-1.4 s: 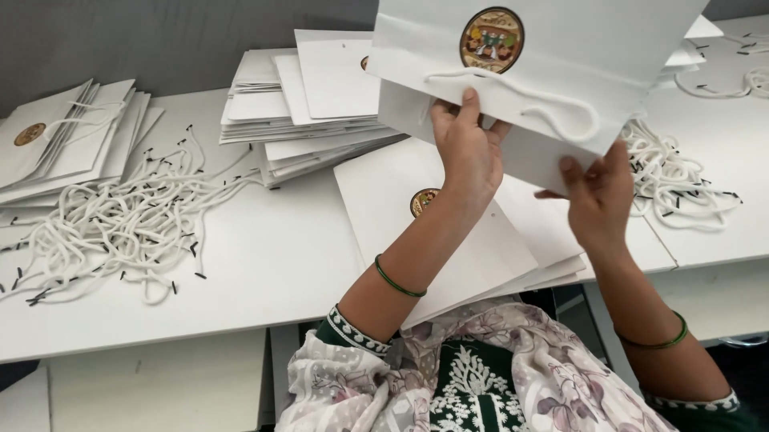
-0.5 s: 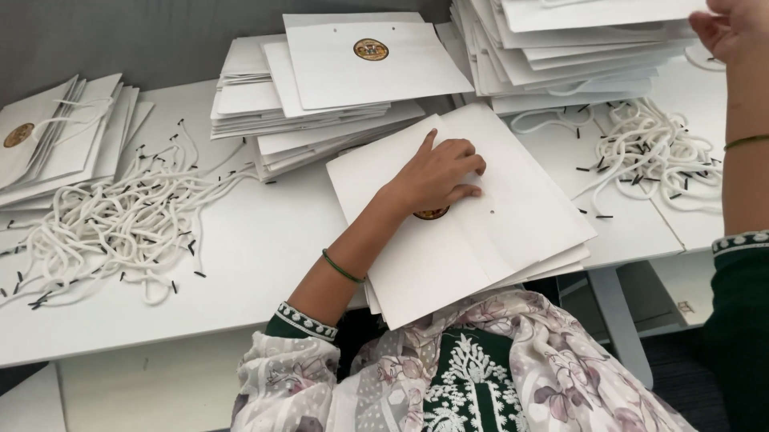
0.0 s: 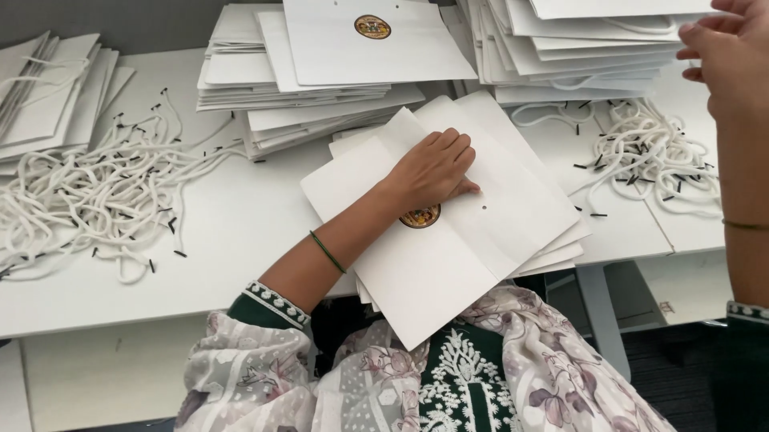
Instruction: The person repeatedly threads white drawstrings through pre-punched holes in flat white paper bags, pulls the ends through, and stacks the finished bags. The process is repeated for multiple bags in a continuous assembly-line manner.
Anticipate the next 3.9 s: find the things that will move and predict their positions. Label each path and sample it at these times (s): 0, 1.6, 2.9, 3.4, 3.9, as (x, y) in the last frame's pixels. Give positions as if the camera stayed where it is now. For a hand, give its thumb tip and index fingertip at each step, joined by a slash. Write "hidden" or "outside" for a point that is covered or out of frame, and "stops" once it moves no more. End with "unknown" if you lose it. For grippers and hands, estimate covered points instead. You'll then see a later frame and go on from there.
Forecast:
white paper bag with round logo: (415, 228) (463, 235) (468, 242) stops
white drawstring with black tips: hidden (613, 78) hidden (444, 143) (491, 121)
left hand: (479, 192)/(464, 161) (425, 227)/(370, 168) (411, 228)/(402, 215) (396, 225)/(408, 199) (402, 228)/(405, 221)
right hand: (696, 30)/(725, 10) (675, 62)/(664, 78) unknown

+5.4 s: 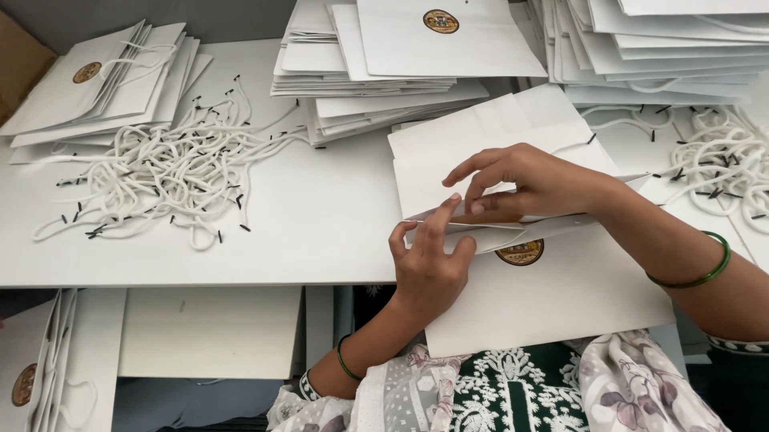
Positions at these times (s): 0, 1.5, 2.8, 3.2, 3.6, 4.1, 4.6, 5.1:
white drawstring with black tips: (559, 150) (506, 135) (499, 140) (510, 152) (506, 170) stops
right hand: (479, 210)/(471, 208) (561, 131)/(547, 118) (549, 165)/(550, 162) (575, 166)/(566, 159) (579, 188)/(562, 183) (578, 189)/(567, 176) (589, 195)/(567, 195) (570, 196)/(554, 189)

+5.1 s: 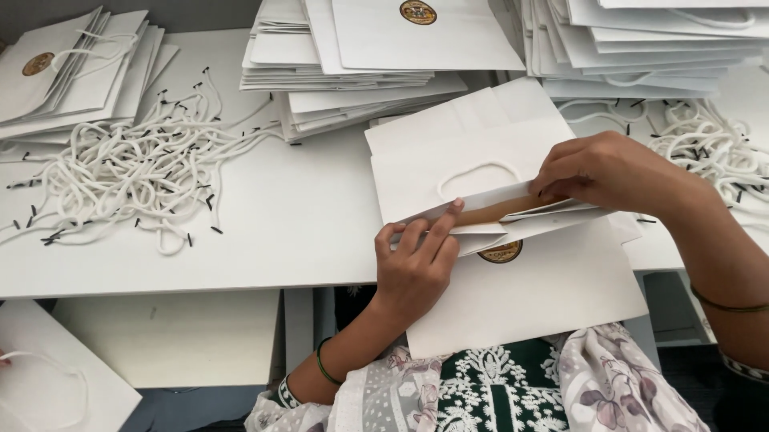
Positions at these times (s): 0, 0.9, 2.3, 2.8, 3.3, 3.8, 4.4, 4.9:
white paper bag with round logo: (517, 264) (515, 260) (528, 248) (524, 249) (522, 246) (513, 251) stops
white drawstring with black tips: (481, 167) (548, 167) hidden hidden hidden hidden hidden hidden
white drawstring with black tips: hidden hidden hidden hidden (631, 229) (491, 267) (492, 268) (493, 273)
left hand: (446, 235)/(439, 251) (451, 237)/(443, 248) (457, 238)/(427, 205) (460, 237)/(423, 193) (459, 238)/(423, 193) (457, 233)/(425, 194) (457, 235)/(432, 205) (455, 231)/(434, 221)
right hand: (550, 193)/(535, 186) (566, 157)/(560, 139) (640, 160)/(649, 156) unknown

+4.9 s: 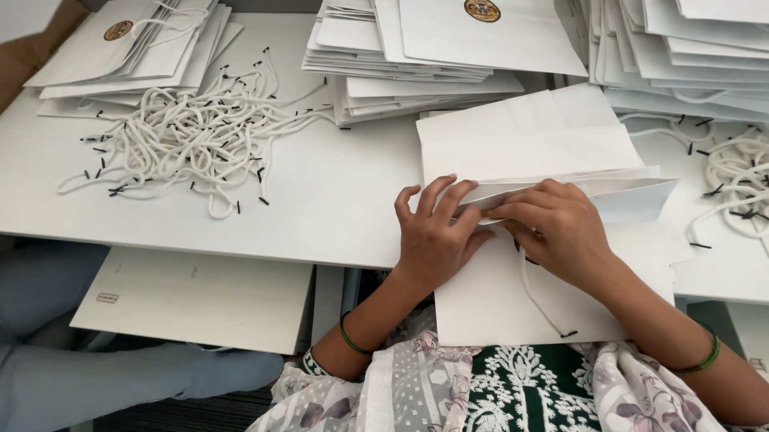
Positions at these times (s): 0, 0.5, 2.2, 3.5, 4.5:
white drawstring with black tips: (526, 278) (517, 280) (448, 276) (473, 284) hidden
left hand: (492, 232)/(472, 218) (491, 232)/(471, 215) (485, 231)/(469, 207) (492, 248)/(468, 200) (502, 258)/(466, 199)
right hand: (507, 226)/(498, 214) (512, 239)/(524, 221) (725, 227)/(721, 218) (470, 297)/(478, 283) unknown

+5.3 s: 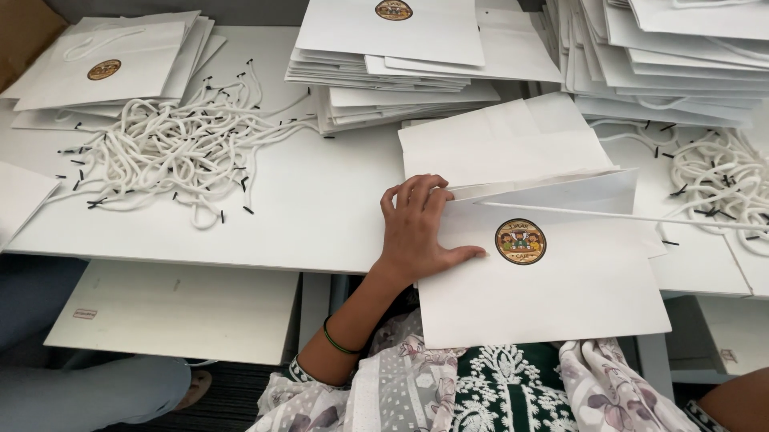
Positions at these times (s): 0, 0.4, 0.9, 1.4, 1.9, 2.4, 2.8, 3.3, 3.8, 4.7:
white drawstring with black tips: hidden (572, 243) (546, 245) (546, 252) (550, 254) (550, 258) (552, 260) (551, 268) (551, 268) (573, 258)

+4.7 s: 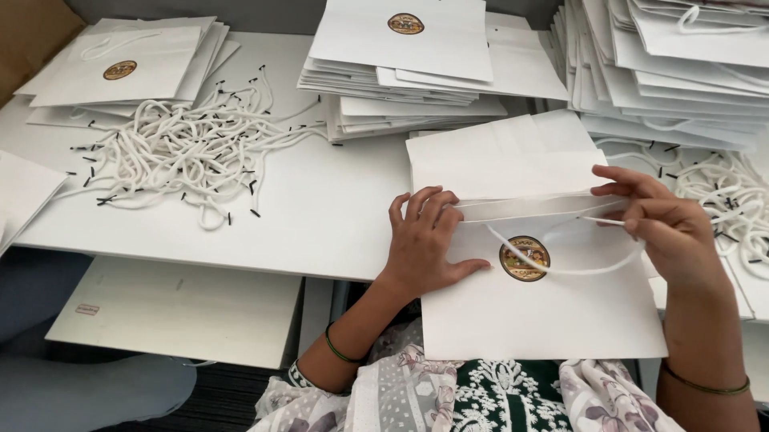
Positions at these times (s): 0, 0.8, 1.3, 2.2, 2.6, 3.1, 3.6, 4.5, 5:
white paper bag with round logo: (538, 274) (513, 218) (541, 273) hidden hidden (715, 15) stops
white paper bag with round logo: (505, 172) (505, 172) (505, 172) (505, 172) (508, 215) (511, 212) (499, 212) (545, 285) (544, 287)
white drawstring with black tips: (574, 271) (518, 177) (563, 275) hidden hidden outside outside outside hidden
left hand: (487, 267)/(457, 222) (423, 206)/(410, 211) (454, 244)/(443, 252) (462, 215)/(435, 173) (472, 239)/(432, 178) (476, 240)/(437, 179) (474, 230)/(433, 174) (482, 262)/(453, 200) (482, 259)/(456, 210)
right hand: (630, 223)/(629, 239) (674, 206)/(673, 192) (672, 219)/(690, 148) unknown

